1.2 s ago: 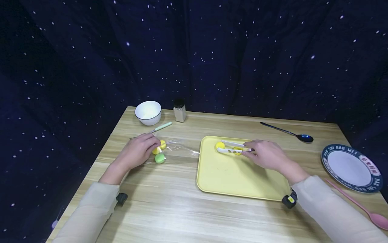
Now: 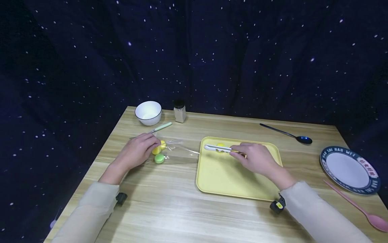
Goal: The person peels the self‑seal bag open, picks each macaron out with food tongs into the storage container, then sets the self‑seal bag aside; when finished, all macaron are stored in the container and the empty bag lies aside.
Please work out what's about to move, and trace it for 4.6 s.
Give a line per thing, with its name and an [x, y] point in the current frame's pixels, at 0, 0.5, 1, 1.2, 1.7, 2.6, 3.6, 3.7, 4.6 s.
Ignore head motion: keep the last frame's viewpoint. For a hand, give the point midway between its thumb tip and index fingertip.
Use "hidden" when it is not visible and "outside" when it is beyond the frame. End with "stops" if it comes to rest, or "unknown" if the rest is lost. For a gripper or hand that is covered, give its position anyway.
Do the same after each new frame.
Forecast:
white food tongs: [223, 149] [193, 149] [179, 145] [177, 144] [173, 145] [207, 147] [275, 170] [275, 170] [277, 162]
yellow macaron: [162, 144] [162, 144] [162, 144] [162, 144] [161, 145] [190, 144] [255, 163] stops
right hand: [225, 152] [198, 150] [183, 146] [180, 145] [177, 145] [213, 149] [280, 172] [279, 172] [280, 165]

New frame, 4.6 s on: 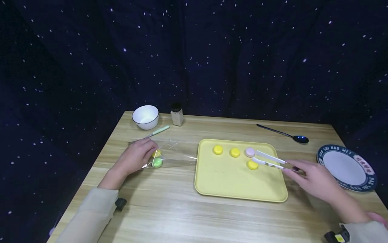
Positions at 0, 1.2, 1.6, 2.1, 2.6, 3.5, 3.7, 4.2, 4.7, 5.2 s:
white food tongs: [274, 162] [179, 151] [172, 150] [173, 151] [169, 151] [169, 152] [173, 155] [169, 158] [172, 156] [170, 159]
right hand: [277, 165] [184, 151] [175, 150] [177, 150] [173, 150] [174, 152] [178, 154] stops

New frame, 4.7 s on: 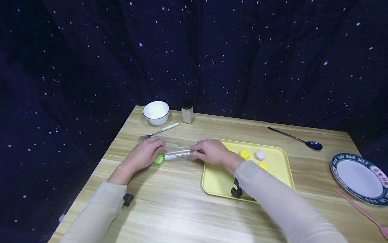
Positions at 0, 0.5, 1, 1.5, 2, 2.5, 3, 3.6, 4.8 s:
white food tongs: [181, 153] [180, 157] [176, 156] [194, 153] [243, 157] [268, 167] [271, 168] [249, 159] [172, 152]
green macaron: [159, 159] [159, 159] [160, 159] [178, 156] [223, 155] [247, 163] stops
right hand: [187, 152] [185, 154] [181, 153] [200, 153] [246, 158] [271, 168] [274, 169] [253, 161] [176, 152]

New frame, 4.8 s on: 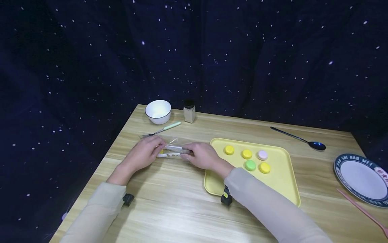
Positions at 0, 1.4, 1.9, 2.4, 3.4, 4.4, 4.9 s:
white food tongs: [174, 151] [214, 153] [246, 162] [248, 165] [252, 165] [254, 164] [295, 159]
yellow macaron: [162, 151] [198, 151] [229, 158] [231, 161] [235, 161] [227, 158] [227, 158]
right hand: [178, 151] [218, 155] [248, 164] [250, 166] [253, 167] [257, 164] [297, 164]

